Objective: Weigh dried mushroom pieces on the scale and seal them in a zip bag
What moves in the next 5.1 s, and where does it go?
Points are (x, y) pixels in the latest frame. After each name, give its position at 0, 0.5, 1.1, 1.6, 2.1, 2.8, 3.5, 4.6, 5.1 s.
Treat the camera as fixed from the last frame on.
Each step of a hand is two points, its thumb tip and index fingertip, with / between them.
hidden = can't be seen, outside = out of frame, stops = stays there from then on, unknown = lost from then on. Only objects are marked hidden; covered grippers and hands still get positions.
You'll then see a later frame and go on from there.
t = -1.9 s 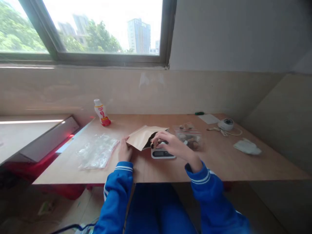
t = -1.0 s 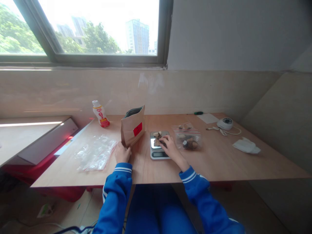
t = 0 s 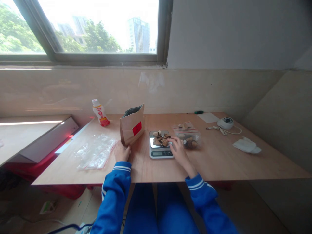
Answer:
clear zip bag with red seal: hidden hidden hidden hidden hidden hidden (109, 147) (110, 137) (134, 141)
left hand: (128, 145)/(124, 142) (128, 145)/(124, 141) (126, 142)/(120, 141) (122, 142)/(118, 139) (119, 147)/(118, 144) (117, 148)/(117, 145) (110, 151)/(109, 150) (110, 150)/(109, 143) (134, 154)/(133, 145)
right hand: (171, 144)/(167, 140) (173, 146)/(169, 142) (186, 152)/(181, 149) (177, 156)/(172, 151) (168, 145)/(167, 140) (169, 145)/(169, 142) (178, 155)/(175, 151) (165, 139)/(164, 140) (150, 159)/(148, 151)

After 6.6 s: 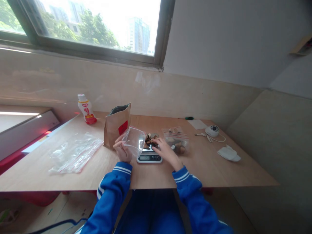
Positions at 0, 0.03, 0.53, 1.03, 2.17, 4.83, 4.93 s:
dried mushroom pieces: (151, 141) (151, 141) (150, 140) (148, 140) (132, 142) (134, 155) (137, 161)
clear zip bag with red seal: (134, 141) (134, 141) (133, 143) (135, 143) (133, 146) (135, 151) (137, 155)
right hand: (154, 147)/(151, 141) (153, 147)/(151, 141) (155, 146)/(152, 144) (144, 135)/(143, 129) (130, 135)/(129, 132) (140, 160)/(140, 150) (144, 160)/(141, 153)

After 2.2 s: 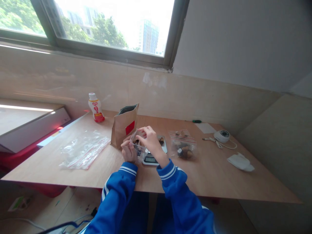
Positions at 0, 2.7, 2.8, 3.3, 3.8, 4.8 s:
dried mushroom pieces: (138, 143) (140, 156) (143, 162) (152, 174) (157, 180) (159, 181)
clear zip bag with red seal: (139, 147) (142, 152) (143, 157) (154, 170) (158, 174) (158, 177)
left hand: (131, 143)/(129, 143) (131, 159)/(129, 158) (133, 161)/(132, 159) (138, 160)/(140, 156) (145, 165)/(145, 161) (137, 167)/(137, 163)
right hand: (137, 135)/(136, 132) (147, 162)/(147, 152) (151, 163)/(148, 154) (173, 166)/(164, 164) (180, 165)/(169, 162) (185, 168)/(178, 167)

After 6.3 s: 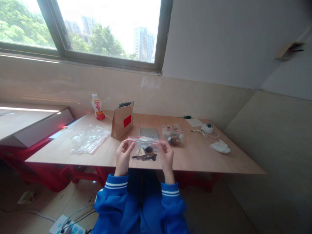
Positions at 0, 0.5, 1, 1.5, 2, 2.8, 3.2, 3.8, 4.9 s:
left hand: (133, 143)/(132, 140) (133, 143)/(134, 142) (135, 143)/(136, 142) (137, 144)/(137, 143) (138, 145)/(139, 143) (140, 145)/(140, 144) (141, 145)/(141, 144) (143, 147)/(144, 146) (145, 147)/(146, 146)
right hand: (159, 143)/(157, 143) (159, 143)/(158, 144) (158, 143)/(158, 141) (157, 143)/(155, 143) (159, 143)/(157, 141) (154, 145)/(153, 146) (155, 145)/(154, 144) (153, 146)/(152, 146) (150, 146)/(148, 146)

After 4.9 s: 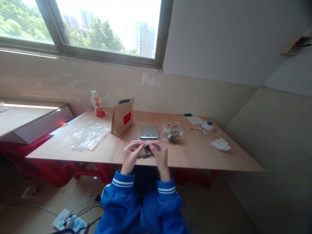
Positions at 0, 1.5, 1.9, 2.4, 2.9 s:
dried mushroom pieces: (146, 151) (144, 153) (143, 153) (143, 154) (175, 147)
clear zip bag with red seal: (146, 150) (145, 149) (143, 150) (142, 151) (175, 144)
left hand: (145, 144)/(145, 143) (133, 140)/(138, 141) (126, 139)/(135, 142) (125, 138)/(134, 138) (122, 140)/(127, 137)
right hand: (149, 143)/(148, 143) (164, 140)/(150, 139) (161, 141)/(147, 140) (149, 145)/(147, 144) (181, 140)/(180, 141)

